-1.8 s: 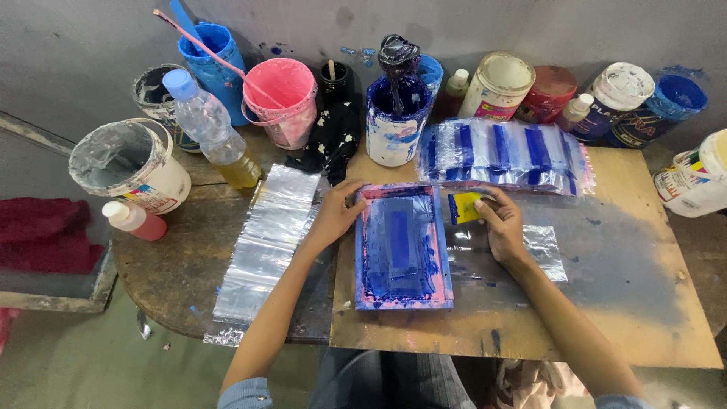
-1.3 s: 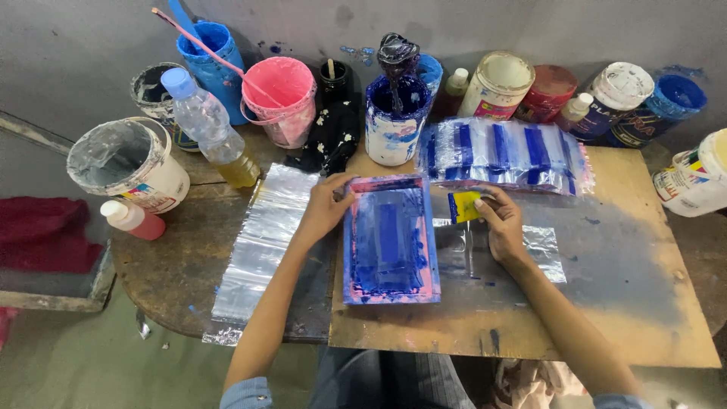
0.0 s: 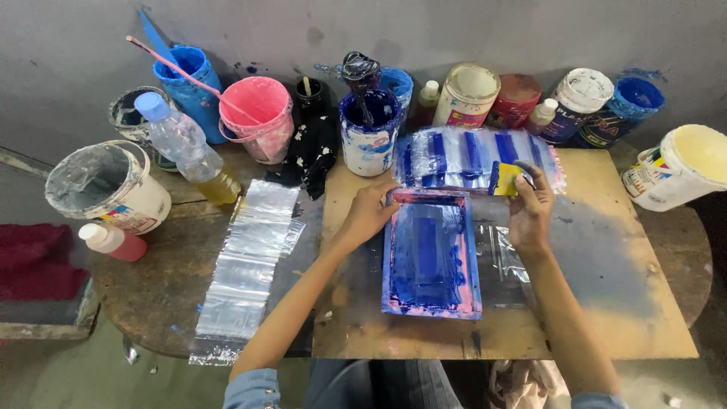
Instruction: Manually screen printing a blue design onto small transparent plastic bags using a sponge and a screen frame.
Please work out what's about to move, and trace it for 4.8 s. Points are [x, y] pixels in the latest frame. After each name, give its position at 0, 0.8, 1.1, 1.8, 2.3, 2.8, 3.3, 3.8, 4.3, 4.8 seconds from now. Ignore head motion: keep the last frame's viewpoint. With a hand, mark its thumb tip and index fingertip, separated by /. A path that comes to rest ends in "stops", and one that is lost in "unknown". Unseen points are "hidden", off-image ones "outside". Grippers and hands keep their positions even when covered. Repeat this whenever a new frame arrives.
yellow sponge squeegee: [507, 180] [493, 184] [488, 187] [460, 206] [468, 206] [467, 206] [456, 207] [466, 209] [463, 212] [461, 215]
right hand: [517, 176]/[520, 161] [505, 181]/[505, 164] [498, 181]/[499, 164] [463, 200]/[465, 189] [457, 205]/[463, 199] [459, 204]/[464, 197] [443, 206]/[449, 200] [466, 199]/[473, 192] [445, 203]/[448, 202] [444, 206]/[445, 204]

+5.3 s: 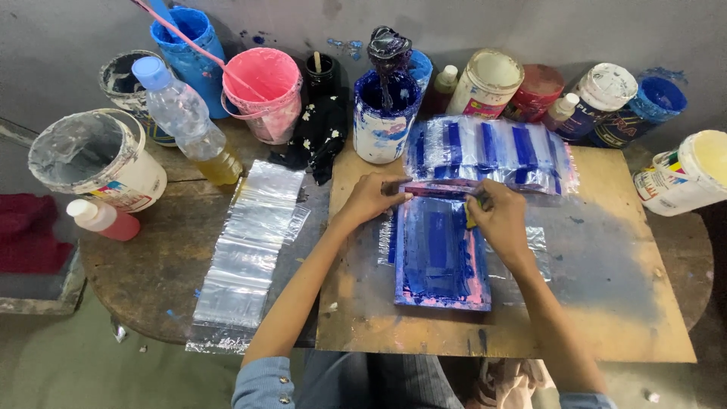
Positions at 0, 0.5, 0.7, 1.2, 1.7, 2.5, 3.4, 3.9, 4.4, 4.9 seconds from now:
yellow sponge squeegee: [470, 214] [461, 213] [462, 212] [465, 204] [447, 202] [438, 209] [436, 227] [437, 244] [437, 261] [438, 269]
right hand: [467, 201]/[472, 199] [457, 200]/[462, 196] [463, 197]/[467, 191] [462, 194]/[466, 187] [456, 198]/[444, 196] [443, 213]/[440, 214] [449, 234]/[439, 234] [452, 253]/[441, 250] [454, 271]/[441, 268] [454, 288]/[440, 269]

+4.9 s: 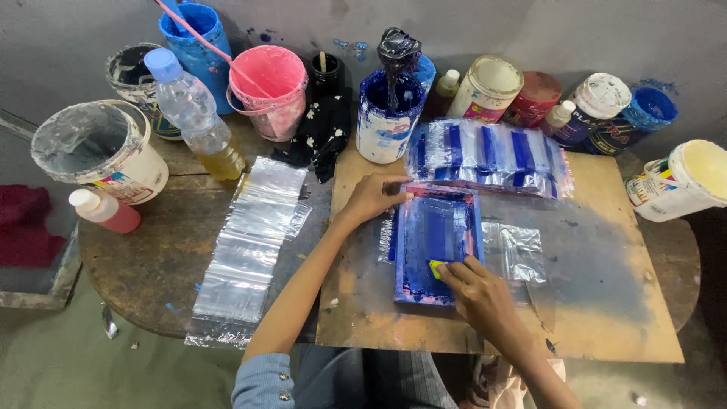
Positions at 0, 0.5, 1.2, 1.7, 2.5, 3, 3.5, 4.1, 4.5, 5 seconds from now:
yellow sponge squeegee: [437, 268] [444, 200] [437, 214] [437, 236] [438, 267] [475, 229] [473, 211] stops
small transparent plastic bag: [512, 250] [512, 250] [512, 250] [512, 250] [512, 250] [512, 250] [512, 250] [402, 248] stops
left hand: [409, 195]/[412, 178] [412, 197]/[413, 179] [412, 198]/[414, 182] [414, 196]/[412, 180] [411, 198]/[412, 180] [414, 200]/[414, 181] [412, 191]/[412, 169] [381, 214]/[384, 202] [382, 219]/[383, 208] [386, 220]/[383, 212]
right hand: [452, 288]/[440, 269] [448, 203]/[445, 202] [447, 217]/[439, 219] [448, 241]/[438, 240] [453, 275]/[440, 272] [477, 229]/[484, 216] [473, 206]/[480, 192] [477, 211]/[486, 190] [471, 237]/[490, 206] [472, 241]/[478, 214]

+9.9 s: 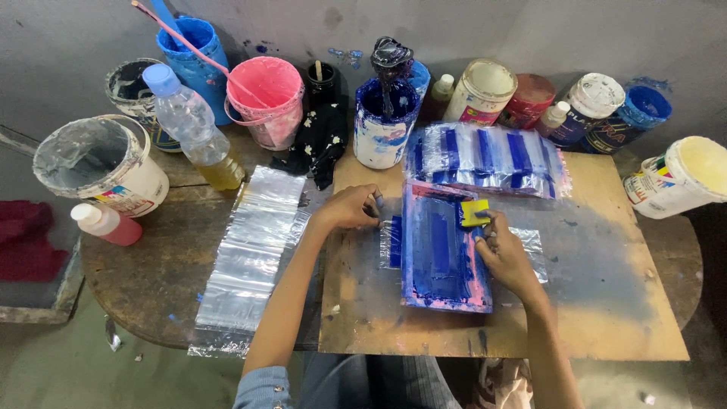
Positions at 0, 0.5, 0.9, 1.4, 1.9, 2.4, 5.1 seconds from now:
blue and pink screen printing frame: [445, 247] [446, 246] [446, 246] [492, 245] [500, 238] [448, 244] [441, 247]
yellow sponge squeegee: [474, 212] [474, 213] [475, 213] [519, 210] [534, 199] [478, 207] [468, 209]
small transparent plastic bag: [391, 243] [392, 243] [391, 243] [413, 244] [402, 241] [376, 238] [377, 246]
left hand: [378, 224]/[379, 206] [377, 223]/[380, 208] [376, 225]/[379, 206] [365, 225]/[367, 202] [341, 221]/[342, 205] [344, 213]/[340, 199] unknown
right hand: [478, 241]/[479, 215] [475, 241]/[478, 215] [479, 240]/[481, 215] [524, 238]/[528, 210] [537, 228]/[540, 203] [478, 237]/[482, 209] [473, 229]/[482, 202]

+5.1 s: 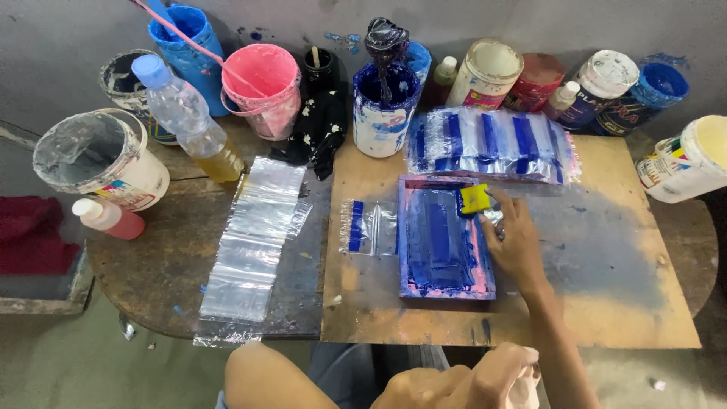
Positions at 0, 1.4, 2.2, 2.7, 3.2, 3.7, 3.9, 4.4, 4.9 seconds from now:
yellow sponge squeegee: [474, 199] [479, 198] [472, 199] [453, 202] [466, 196] [452, 193] [445, 190] [440, 192] [437, 201]
right hand: [479, 219]/[489, 191] [478, 197]/[483, 183] [465, 204]/[465, 191] [448, 208]/[448, 193] [458, 203]/[460, 186] [458, 198]/[454, 186] [450, 195]/[447, 188] [448, 197]/[444, 195] [450, 208]/[442, 208]

